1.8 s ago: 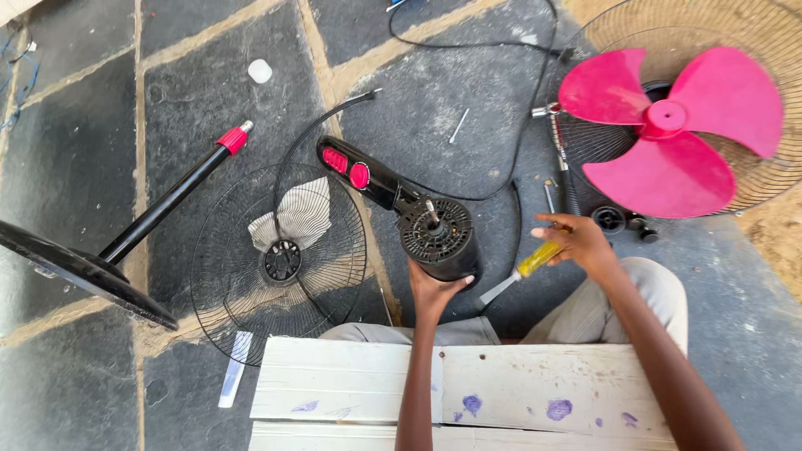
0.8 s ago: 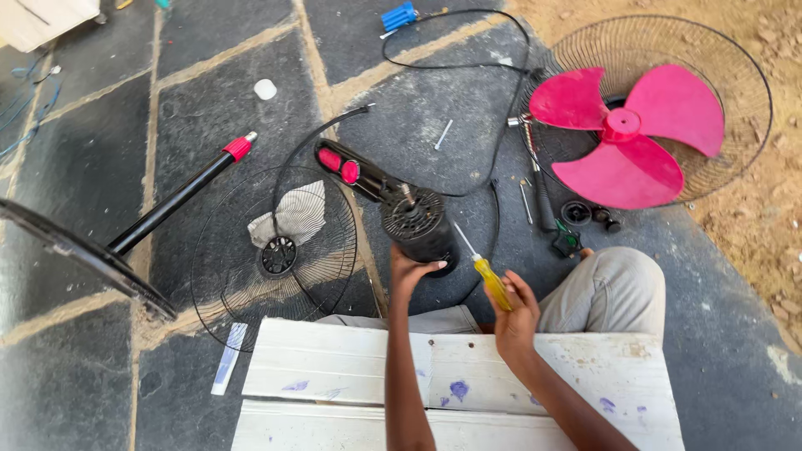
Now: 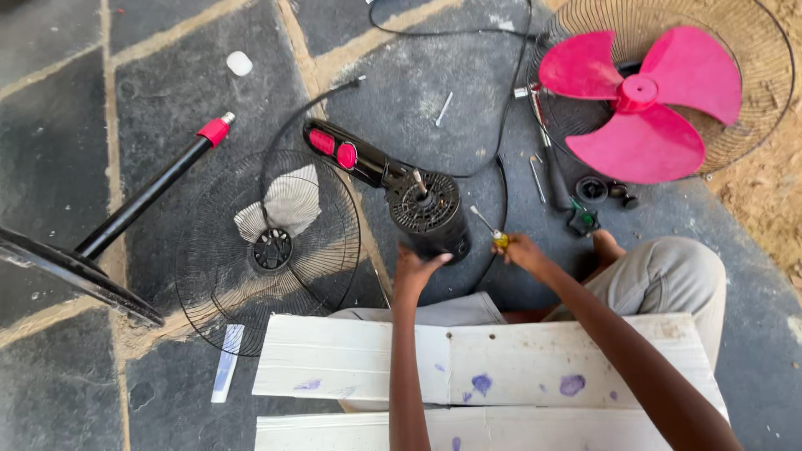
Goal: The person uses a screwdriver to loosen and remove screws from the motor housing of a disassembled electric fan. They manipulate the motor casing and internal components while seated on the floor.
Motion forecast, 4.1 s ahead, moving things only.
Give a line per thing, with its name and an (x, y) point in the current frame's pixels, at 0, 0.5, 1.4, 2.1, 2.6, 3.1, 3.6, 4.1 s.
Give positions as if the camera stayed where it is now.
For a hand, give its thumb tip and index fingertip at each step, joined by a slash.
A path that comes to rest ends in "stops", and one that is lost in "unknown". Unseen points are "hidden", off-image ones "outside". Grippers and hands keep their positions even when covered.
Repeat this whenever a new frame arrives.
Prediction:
yellow-handled screwdriver: (497, 237) (480, 251) (472, 259) (472, 264) (471, 268) (470, 273) (470, 268) (476, 270)
left hand: (449, 257)/(415, 246) (439, 157)/(444, 170) (432, 165)/(440, 177) (451, 231)/(433, 184) (436, 231)/(422, 194) (434, 227)/(421, 193) stops
right hand: (500, 251)/(490, 251) (478, 262)/(487, 267) (471, 256)/(481, 281) (468, 259)/(480, 282) (463, 266)/(471, 273) (459, 271)/(475, 287) (458, 266)/(475, 280) (465, 267)/(495, 294)

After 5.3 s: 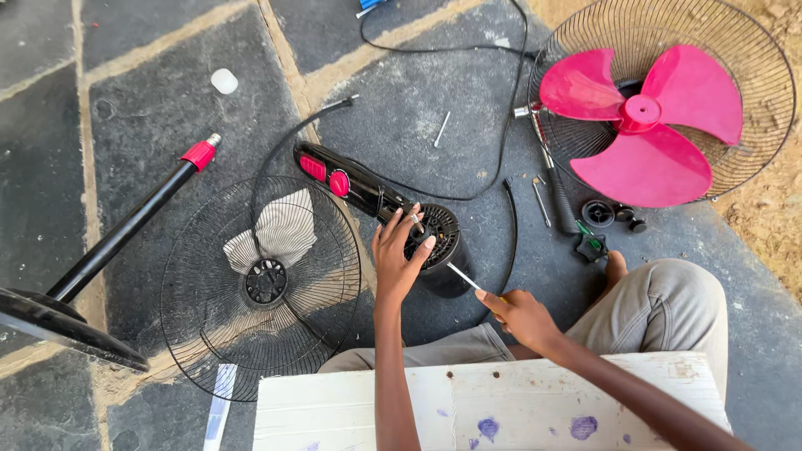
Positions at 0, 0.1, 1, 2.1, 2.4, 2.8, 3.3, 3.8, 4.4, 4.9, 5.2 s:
black fan motor housing with control arm: (430, 241) (430, 242) (425, 232) (429, 233) (425, 234) (417, 234) (413, 229) (426, 223) (449, 195) (451, 199) (451, 204)
yellow-handled screwdriver: (484, 294) (481, 293) (468, 297) (478, 231) (475, 251) (471, 255) (470, 227) (491, 216) (522, 175) (512, 178) (511, 179)
left hand: (433, 239)/(422, 216) (428, 238)/(422, 216) (412, 235)/(413, 214) (447, 274)/(419, 230) (435, 270)/(414, 245) (432, 264)/(409, 248) (444, 261)/(379, 239) (464, 255)/(394, 246) (483, 222)/(419, 195) (483, 222)/(435, 201) (487, 207)/(433, 192)
right hand: (480, 295)/(508, 326) (477, 294)/(499, 321) (467, 290)/(480, 316) (463, 267)/(474, 225) (451, 264)/(464, 236) (447, 262)/(459, 237) (448, 231)/(463, 220) (463, 215)/(486, 204) (498, 179)/(511, 179) (491, 183)/(502, 186) (491, 185)/(500, 184)

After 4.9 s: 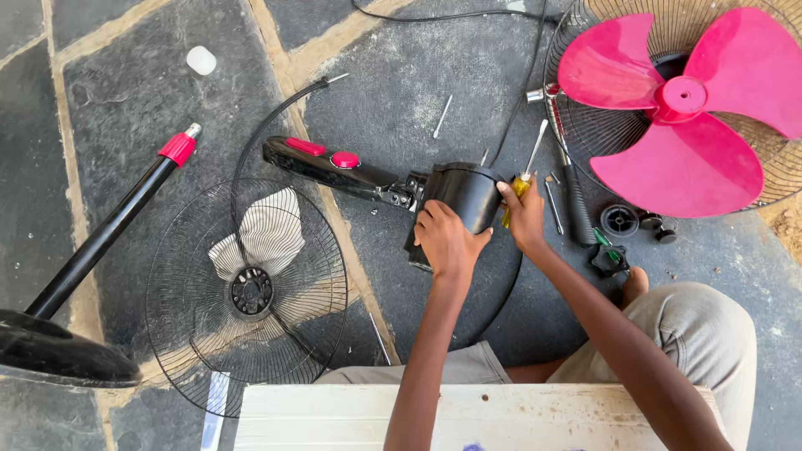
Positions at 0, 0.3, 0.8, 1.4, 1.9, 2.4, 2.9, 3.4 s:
yellow-handled screwdriver: (524, 179) (523, 179) (528, 192) (506, 247) (498, 235) (500, 231) (499, 221) (514, 216)
left hand: (488, 235)/(434, 212) (493, 217)/(432, 201) (503, 185)/(453, 168) (500, 172)/(449, 155) (498, 167)/(447, 160) (500, 168)/(451, 158) (489, 176)/(452, 164) (483, 176)/(446, 166)
right hand: (500, 186)/(513, 188) (500, 187)/(511, 185) (509, 197)/(512, 202) (507, 244)/(503, 267) (512, 224)/(490, 248) (511, 215)/(499, 247) (498, 213)/(498, 247) (505, 207)/(519, 239)

